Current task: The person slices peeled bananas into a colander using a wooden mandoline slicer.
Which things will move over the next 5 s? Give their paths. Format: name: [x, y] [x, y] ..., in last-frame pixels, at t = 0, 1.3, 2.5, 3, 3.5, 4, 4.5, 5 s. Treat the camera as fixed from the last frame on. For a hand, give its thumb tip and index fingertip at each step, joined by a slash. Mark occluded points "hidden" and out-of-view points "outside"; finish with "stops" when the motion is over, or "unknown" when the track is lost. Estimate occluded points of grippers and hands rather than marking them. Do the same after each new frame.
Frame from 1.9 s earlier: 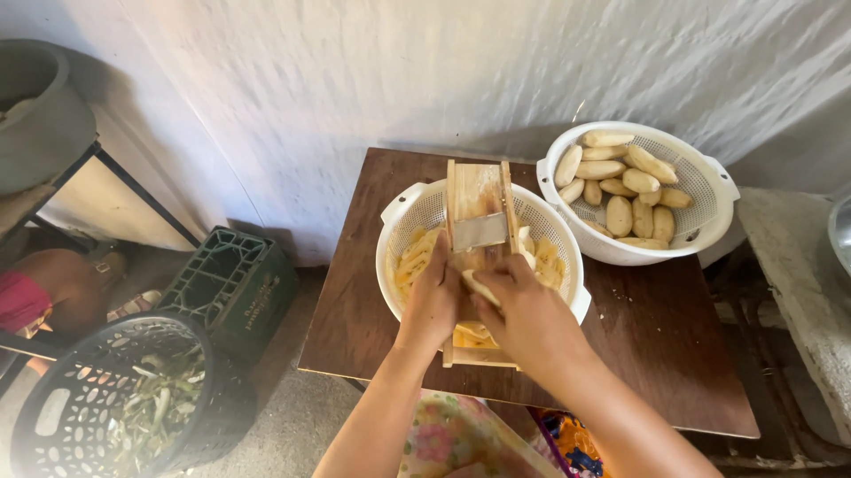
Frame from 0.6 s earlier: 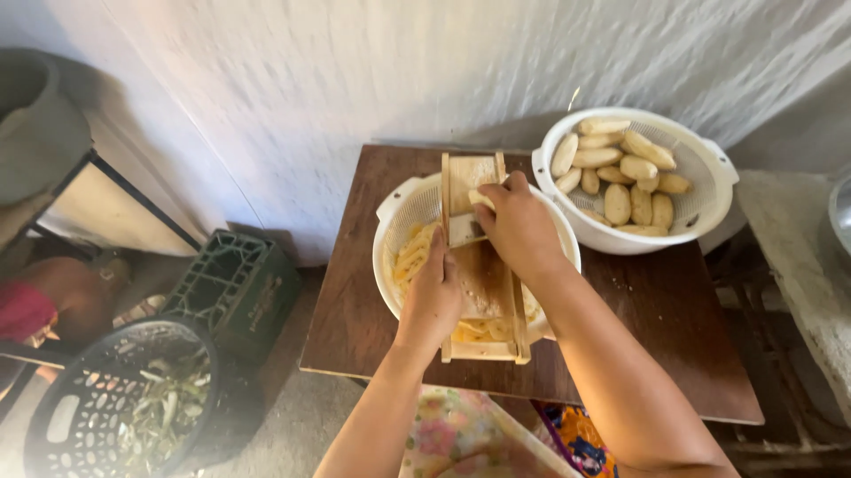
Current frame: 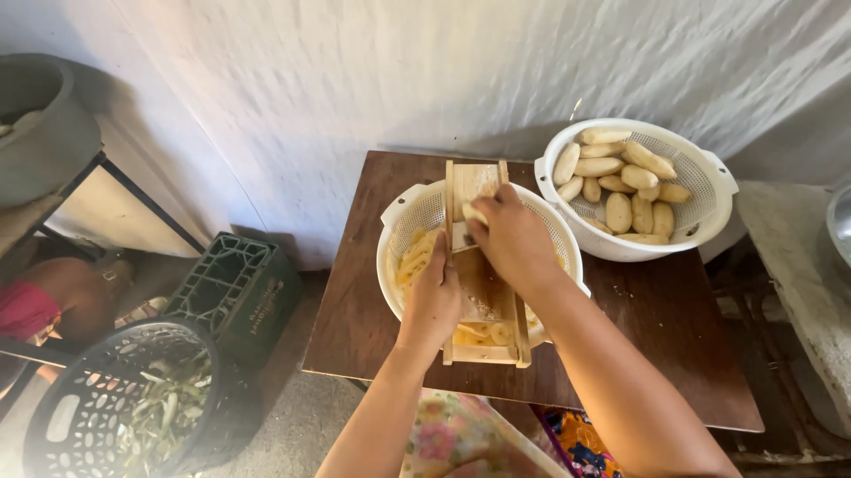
wooden mandoline slicer: [481, 262] [419, 227] [458, 270] [457, 269] [460, 262] stops
peeled banana piece: [475, 212] [506, 223] [467, 241] [467, 240] [468, 239] [470, 227] [471, 219] [461, 217]
left hand: [450, 262]/[442, 231] [378, 240]/[399, 228] [428, 271]/[421, 243] [425, 272]/[421, 245] [424, 271]/[418, 237] stops
right hand: [470, 223]/[475, 209] [520, 219]/[508, 216] [465, 257]/[470, 234] [462, 255]/[464, 232] [467, 257]/[470, 234] [467, 239]/[471, 216] [468, 230]/[474, 213] [456, 230]/[461, 211]

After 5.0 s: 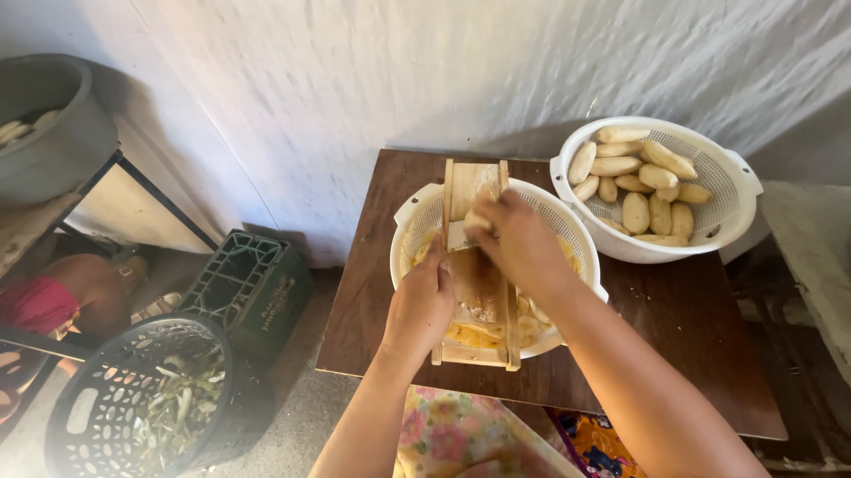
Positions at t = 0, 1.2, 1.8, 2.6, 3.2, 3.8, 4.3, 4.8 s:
wooden mandoline slicer: [475, 263] [484, 263] [482, 268] [477, 267] [481, 264] [483, 263] [485, 265] [423, 222]
peeled banana piece: [477, 219] [498, 275] [495, 288] [486, 209] [488, 208] [484, 213] [488, 202] [514, 226]
left hand: [441, 268]/[438, 236] [449, 273]/[442, 232] [448, 281]/[442, 237] [446, 276]/[437, 236] [449, 274]/[438, 231] [450, 274]/[440, 233] [461, 271]/[442, 235] [393, 223]/[403, 206]
right hand: [472, 232]/[477, 212] [498, 294]/[499, 272] [495, 305]/[499, 283] [483, 213]/[488, 204] [488, 216]/[494, 208] [484, 219]/[485, 208] [486, 198]/[492, 190] [511, 227]/[517, 218]

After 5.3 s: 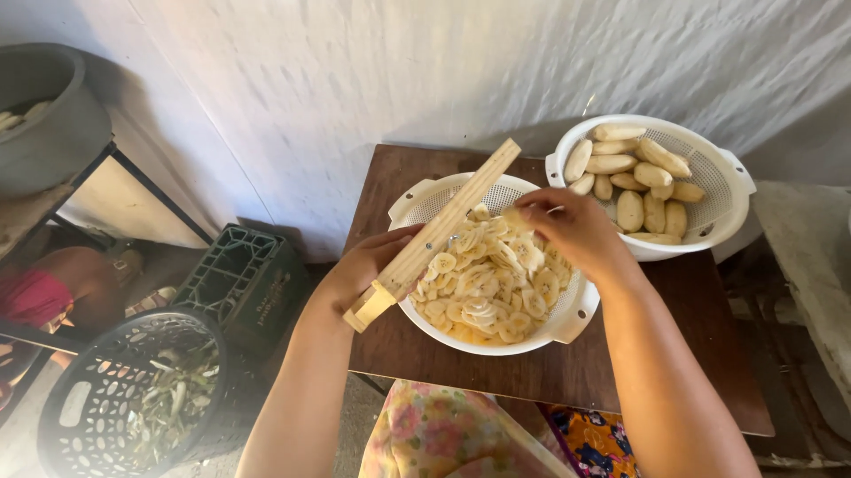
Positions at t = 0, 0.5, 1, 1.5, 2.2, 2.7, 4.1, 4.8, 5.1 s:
wooden mandoline slicer: [431, 236] [443, 244] [452, 265] [483, 273] [485, 274] [482, 274] [489, 280] stops
peeled banana piece: [519, 216] [499, 240] [491, 241] [491, 277] [485, 267] [492, 240] [498, 223] [494, 218] [502, 268]
left hand: [411, 241]/[427, 231] [418, 248]/[435, 235] [421, 280]/[411, 242] [459, 281]/[436, 245] [453, 287]/[438, 246] [452, 283]/[440, 244] [456, 297]/[445, 253] [453, 295]/[443, 252] [450, 299]/[443, 263]
right hand: [520, 215]/[516, 211] [482, 246]/[482, 237] [500, 245]/[496, 231] [498, 289]/[494, 266] [493, 283]/[487, 266] [493, 247]/[494, 233] [506, 251]/[505, 234] [493, 226]/[497, 217] [524, 275]/[515, 256]

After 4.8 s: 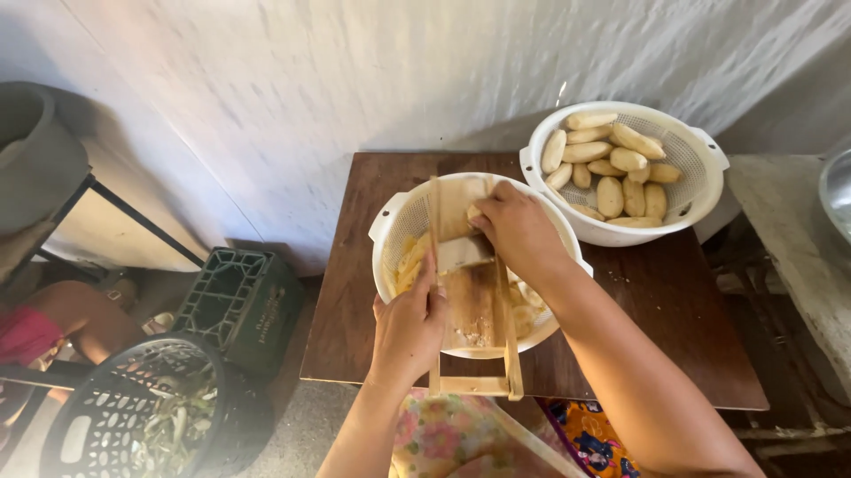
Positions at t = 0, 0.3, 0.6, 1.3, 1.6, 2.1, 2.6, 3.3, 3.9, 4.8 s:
wooden mandoline slicer: [471, 280] [469, 279] [487, 263] [501, 261] stops
peeled banana piece: [476, 212] [485, 263] [494, 255] [515, 229] [513, 244] [520, 225] [520, 211] [512, 218] [522, 218] [518, 213]
left hand: [437, 293]/[426, 249] [435, 296]/[427, 260] [455, 277]/[443, 236] [466, 272]/[458, 232] stops
right hand: [476, 220]/[479, 211] [508, 269]/[498, 251] [502, 267]/[498, 241] [520, 241]/[519, 224] [518, 255]/[516, 237] [522, 236]/[522, 216] [524, 223]/[524, 203] [514, 227]/[517, 210] [521, 223]/[527, 208] [514, 219]/[523, 201]

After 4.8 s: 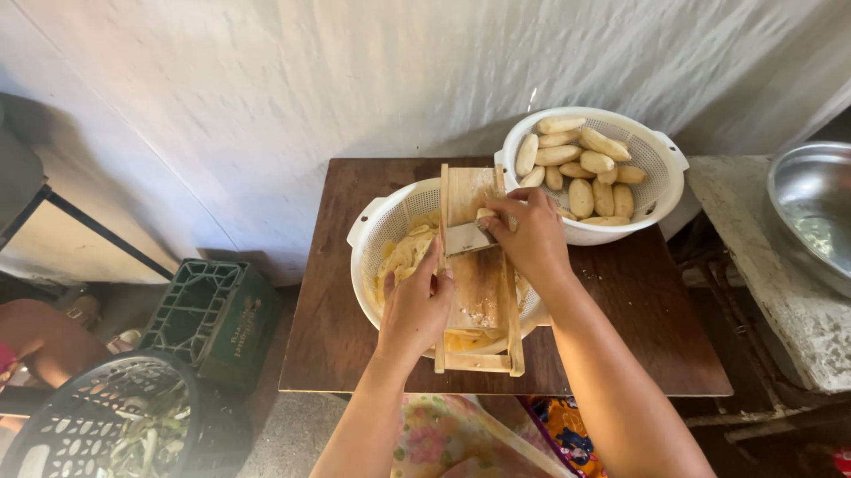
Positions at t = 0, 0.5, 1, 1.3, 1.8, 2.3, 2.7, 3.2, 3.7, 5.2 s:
peeled banana piece: [487, 215] [485, 254] [478, 245] [477, 224] [483, 251] [487, 224] [488, 253] [485, 248] [486, 257] [480, 216]
right hand: [484, 221]/[491, 203] [488, 262]/[491, 245] [480, 247]/[481, 229] [478, 226]/[480, 211] [483, 256]/[491, 244] [485, 233]/[490, 219] [493, 261]/[495, 250] [488, 250]/[490, 240] [492, 263]/[493, 251] [478, 223]/[488, 213]

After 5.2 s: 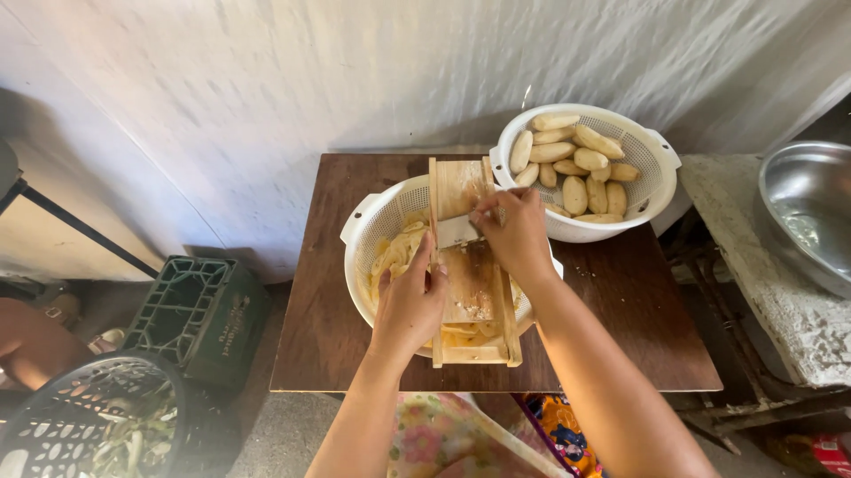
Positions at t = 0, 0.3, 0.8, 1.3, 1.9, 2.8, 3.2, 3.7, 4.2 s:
wooden mandoline slicer: [468, 259] [466, 258] [430, 239] [419, 231] [427, 243] [423, 234] [431, 236] [436, 248] [488, 268]
peeled banana piece: [476, 212] [473, 223] [467, 241] [461, 261] hidden hidden hidden hidden hidden
whole peeled banana: [574, 195] [574, 195] [574, 195] [574, 195] [577, 177] [580, 157] [489, 358] [514, 353] [559, 266]
left hand: [438, 269]/[426, 231] [435, 270]/[423, 238] [402, 240]/[419, 218] [386, 237]/[407, 215] [392, 240]/[409, 215] [392, 239]/[415, 219] [399, 237]/[416, 216] [397, 257]/[407, 227] [458, 279]/[444, 239]
right hand: [474, 219]/[484, 209] [495, 162]/[499, 153] [467, 256]/[462, 241] [462, 259]/[472, 263] [543, 205]/[537, 200] [594, 142]/[574, 149] [490, 389]/[468, 347] [509, 374]/[503, 344] [567, 276]/[559, 248]

